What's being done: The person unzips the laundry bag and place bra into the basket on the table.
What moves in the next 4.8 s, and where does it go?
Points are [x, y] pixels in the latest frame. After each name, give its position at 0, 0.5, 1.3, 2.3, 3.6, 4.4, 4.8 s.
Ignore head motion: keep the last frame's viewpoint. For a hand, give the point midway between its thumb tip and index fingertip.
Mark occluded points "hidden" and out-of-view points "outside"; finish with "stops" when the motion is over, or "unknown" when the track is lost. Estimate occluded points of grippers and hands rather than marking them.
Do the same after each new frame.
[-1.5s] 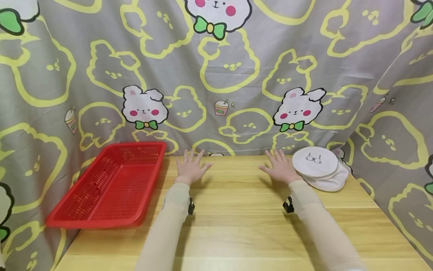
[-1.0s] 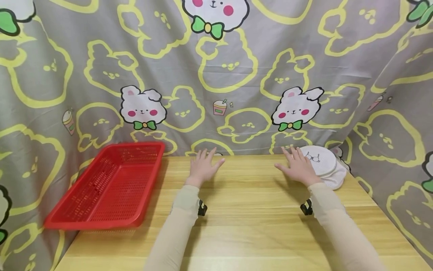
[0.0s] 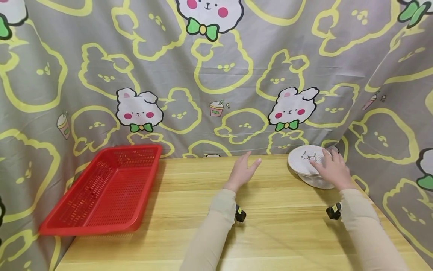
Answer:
white round mesh laundry bag: [312, 164] [312, 164] [312, 164] [299, 167] [276, 171] [253, 173] [243, 175]
left hand: [256, 155] [274, 159] [287, 166] [281, 167] [256, 173] [234, 176] [224, 178]
right hand: [320, 154] [332, 157] [336, 162] [320, 166] [294, 169] [271, 171] [261, 173]

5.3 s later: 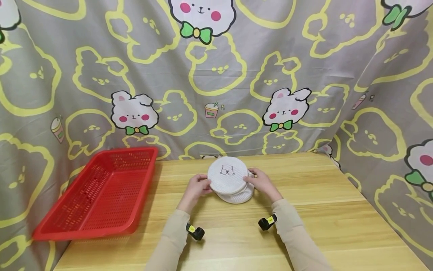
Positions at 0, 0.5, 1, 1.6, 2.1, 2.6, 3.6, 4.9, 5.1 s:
left hand: [211, 181] [209, 182] [210, 181] [214, 184] [208, 177] [212, 160] [223, 161] [220, 162] [220, 163]

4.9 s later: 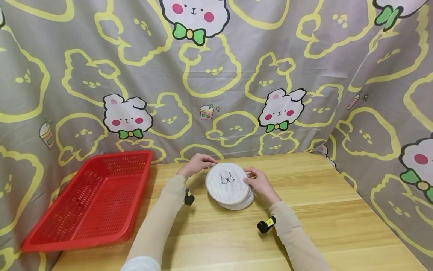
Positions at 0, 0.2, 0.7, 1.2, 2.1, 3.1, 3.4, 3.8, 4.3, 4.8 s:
left hand: [216, 164] [216, 165] [215, 166] [214, 165] [212, 169] [209, 172] [208, 174] [207, 176] stops

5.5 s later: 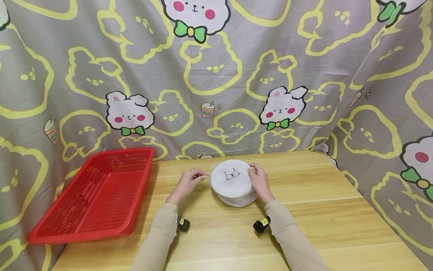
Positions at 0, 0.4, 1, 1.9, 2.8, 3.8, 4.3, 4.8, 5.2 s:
left hand: [206, 177] [206, 178] [207, 178] [207, 179] [209, 171] [215, 165] stops

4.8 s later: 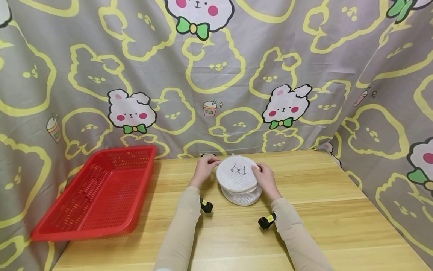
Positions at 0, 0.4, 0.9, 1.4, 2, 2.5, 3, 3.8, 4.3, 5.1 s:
left hand: [220, 162] [219, 163] [218, 165] [217, 166] [217, 167] [217, 168] [216, 169] [216, 172] stops

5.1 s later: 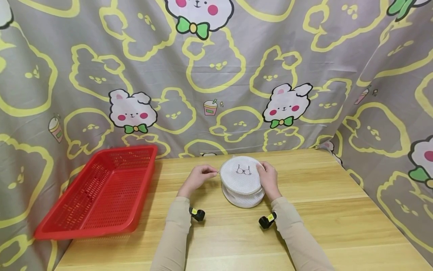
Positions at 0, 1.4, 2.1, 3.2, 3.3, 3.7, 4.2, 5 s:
left hand: [217, 174] [218, 180] [217, 177] [219, 168] [219, 167] [221, 164] stops

